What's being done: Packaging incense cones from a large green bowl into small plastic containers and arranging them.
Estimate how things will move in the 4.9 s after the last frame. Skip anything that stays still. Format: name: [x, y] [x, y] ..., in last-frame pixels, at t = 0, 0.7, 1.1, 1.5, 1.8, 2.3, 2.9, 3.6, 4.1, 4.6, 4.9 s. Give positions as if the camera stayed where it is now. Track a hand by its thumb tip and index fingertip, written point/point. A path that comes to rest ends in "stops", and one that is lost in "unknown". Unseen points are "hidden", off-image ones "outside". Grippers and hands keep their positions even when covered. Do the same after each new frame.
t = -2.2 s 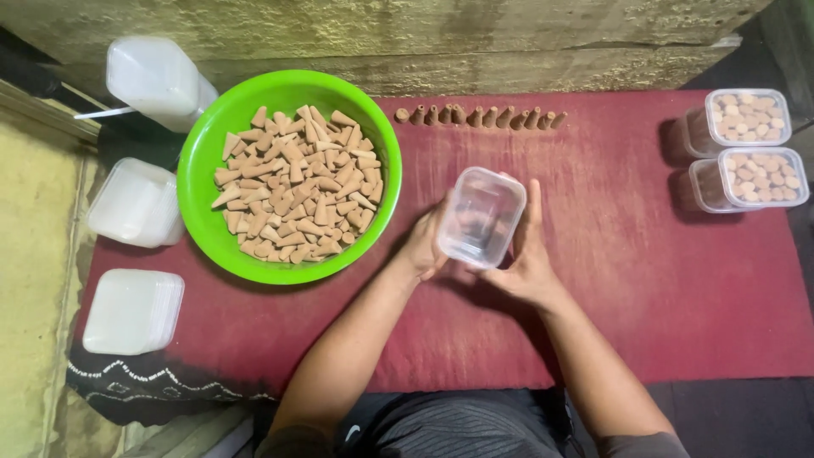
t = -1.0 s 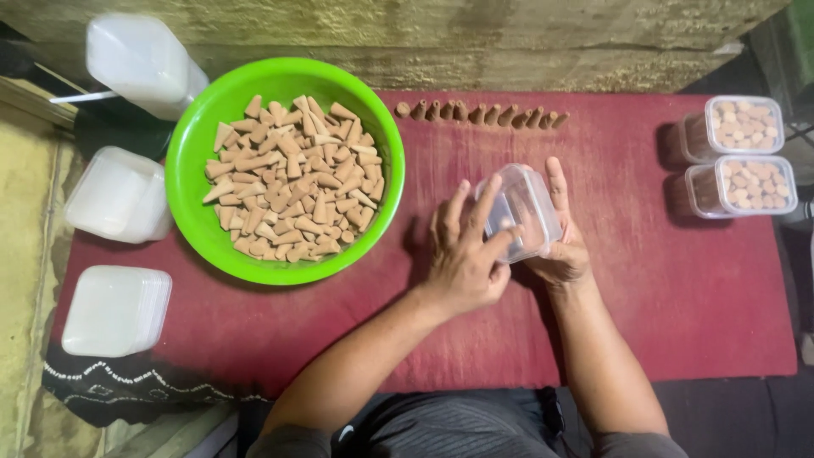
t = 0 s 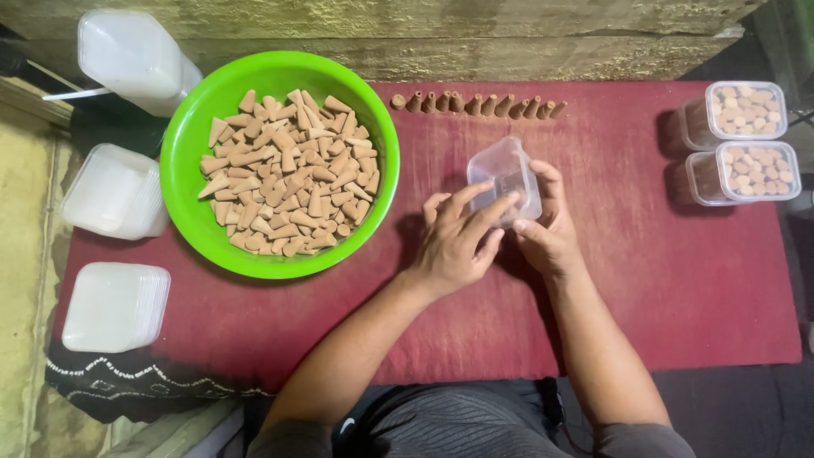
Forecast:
small clear plastic container: [504, 182] [518, 190] [517, 184] [489, 198] [474, 191] [473, 221] [474, 205] [475, 207] [470, 197] [474, 196] [488, 201]
left hand: [497, 231]/[511, 197] [485, 235]/[506, 189] [484, 221]/[478, 182] [433, 170]/[484, 167] [458, 183]/[453, 155] [456, 183]/[469, 183] [450, 180]/[467, 170] [449, 179]/[466, 170] [444, 174]/[462, 165] [438, 178]/[454, 173] [457, 192]/[464, 174]
right hand: [514, 225]/[535, 173] [533, 207]/[537, 159] [516, 211]/[559, 172] [480, 230]/[535, 196] [490, 216]/[526, 177] [494, 227]/[482, 204] [482, 243]/[489, 189] [485, 250]/[484, 193] [470, 239]/[480, 233] [451, 257]/[450, 223] [451, 250]/[467, 215]

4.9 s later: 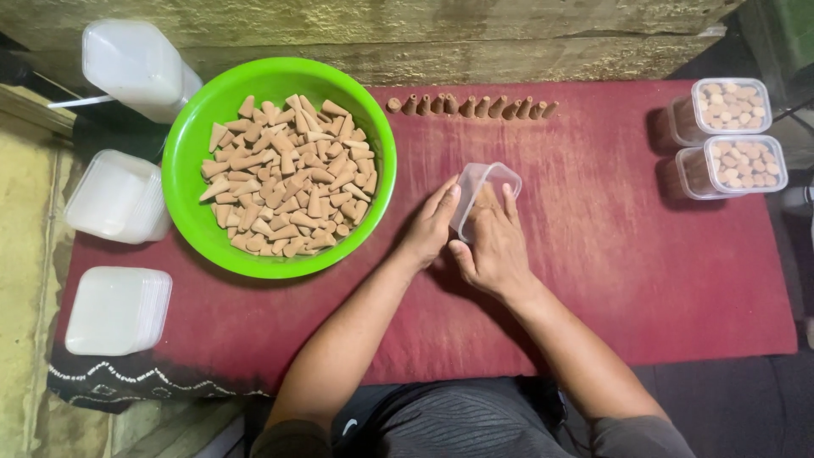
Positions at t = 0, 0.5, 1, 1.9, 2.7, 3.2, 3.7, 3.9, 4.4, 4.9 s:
small clear plastic container: [485, 198] [475, 199] [476, 199] [461, 205] [456, 201] [461, 209] [452, 197] [456, 194] [464, 198] [457, 231]
left hand: [454, 190]/[461, 173] [458, 175]/[470, 154] [456, 171]/[477, 159] [427, 168]/[469, 154] [417, 168]/[457, 149] [423, 172]/[465, 159] [414, 165]/[452, 146] [416, 172]/[453, 141] [416, 193]/[448, 144] [424, 177]/[477, 163]
right hand: [449, 245]/[465, 211] [450, 237]/[458, 198] [454, 237]/[458, 198] [465, 231]/[464, 200] [450, 248]/[445, 219] [447, 251]/[448, 218] [462, 243]/[458, 213] [460, 251]/[465, 239] [460, 283]/[461, 260] [472, 261]/[457, 218]

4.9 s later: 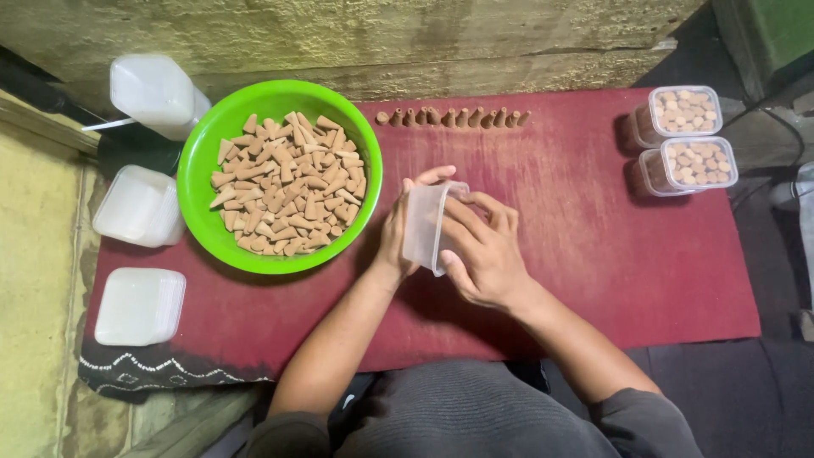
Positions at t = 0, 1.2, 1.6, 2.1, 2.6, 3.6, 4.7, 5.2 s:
small clear plastic container: [432, 226] [448, 245] [457, 210] [473, 221] [467, 216] [451, 225] stops
left hand: [403, 180]/[450, 168] [442, 252]/[442, 195] [408, 242]/[407, 250] [465, 271]/[434, 191] [438, 244]/[451, 189] [301, 236]/[315, 228] [309, 219]/[307, 208] [436, 221]/[439, 214]
right hand: [445, 252]/[431, 215] [443, 272]/[435, 218] [462, 241]/[477, 207] [470, 252]/[467, 200] [473, 228]/[484, 177] [436, 206]/[420, 181] [460, 209]/[459, 200] [460, 218]/[457, 212]

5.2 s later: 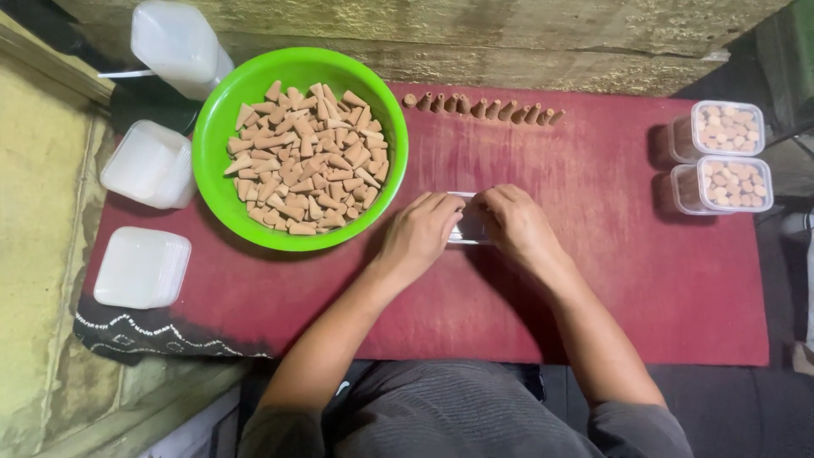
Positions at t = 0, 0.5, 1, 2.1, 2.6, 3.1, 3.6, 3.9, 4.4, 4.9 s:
tan incense cone: hidden hidden hidden hidden hidden hidden [408, 205] [468, 208] hidden hidden
tan incense cone: hidden hidden hidden hidden hidden hidden [485, 195] [489, 213] hidden hidden
left hand: [459, 216]/[462, 208] [450, 207]/[449, 203] [442, 211]/[439, 210] [345, 179]/[343, 169] [286, 171]/[283, 154] [276, 173]/[272, 154] [408, 215]/[411, 204] [465, 215]/[466, 208] stops
right hand: [482, 215]/[480, 208] [468, 213]/[468, 208] [479, 217]/[475, 201] [378, 150]/[377, 136] [346, 168]/[343, 155] [358, 177]/[362, 163] [482, 204]/[483, 192] [493, 221]/[495, 209] [485, 218]/[485, 216] [483, 216]/[487, 221]

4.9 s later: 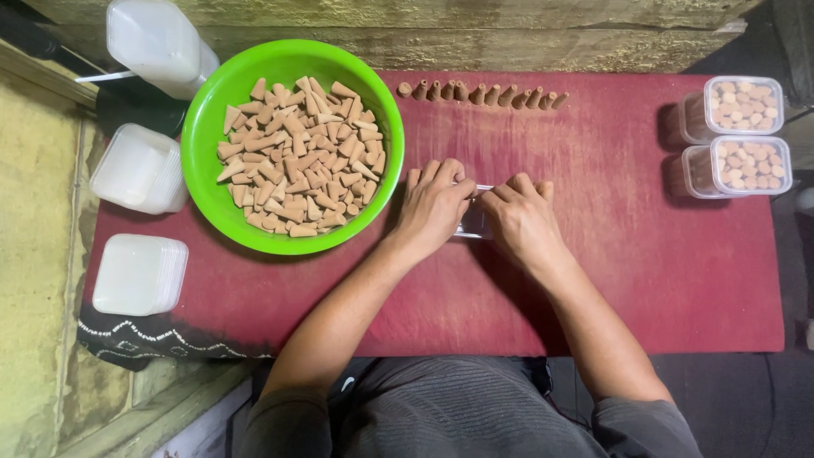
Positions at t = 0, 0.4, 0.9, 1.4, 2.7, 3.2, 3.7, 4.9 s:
left hand: [465, 203]/[465, 199] [465, 202]/[467, 198] [466, 196]/[465, 194] [462, 195]/[466, 191] [403, 249]/[395, 255] [292, 197]/[283, 180] [305, 172]/[301, 151] [446, 213]/[451, 206]
right hand: [486, 208]/[490, 212] [484, 205]/[489, 212] [491, 199]/[493, 206] [495, 199]/[500, 201] [467, 189]/[472, 188] [326, 193]/[313, 175] [341, 176]/[329, 159] [494, 209]/[495, 196]

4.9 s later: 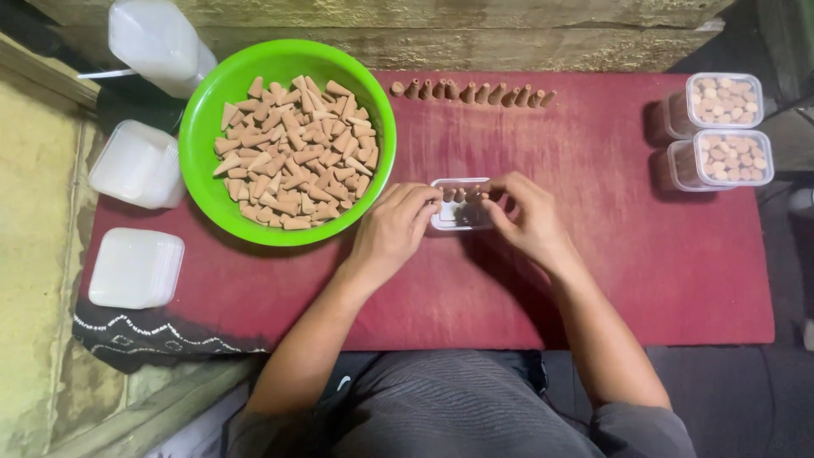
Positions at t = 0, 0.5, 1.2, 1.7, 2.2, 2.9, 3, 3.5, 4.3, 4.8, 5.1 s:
tan incense cone: hidden hidden hidden hidden hidden hidden hidden hidden [277, 176] [319, 176] [394, 179]
tan incense cone: hidden hidden hidden hidden hidden hidden hidden hidden [326, 140] [376, 155] [452, 165]
left hand: [436, 206]/[441, 199] [442, 210]/[437, 207] [440, 211]/[434, 204] [430, 211]/[413, 220] [249, 217]/[253, 206] [300, 194]/[286, 186] [301, 188]/[286, 185] [292, 182]/[277, 179] [281, 183]/[267, 167] [313, 184]/[314, 171] [391, 183]/[395, 172]
right hand: [484, 204]/[485, 191] [461, 212]/[464, 209] [456, 216]/[461, 210] [455, 196]/[468, 202] [359, 173]/[359, 163] [324, 162]/[321, 152] [321, 156]/[319, 146] [334, 160]/[325, 141] [327, 153]/[331, 134] [378, 160]/[369, 146] [453, 169]/[455, 150]

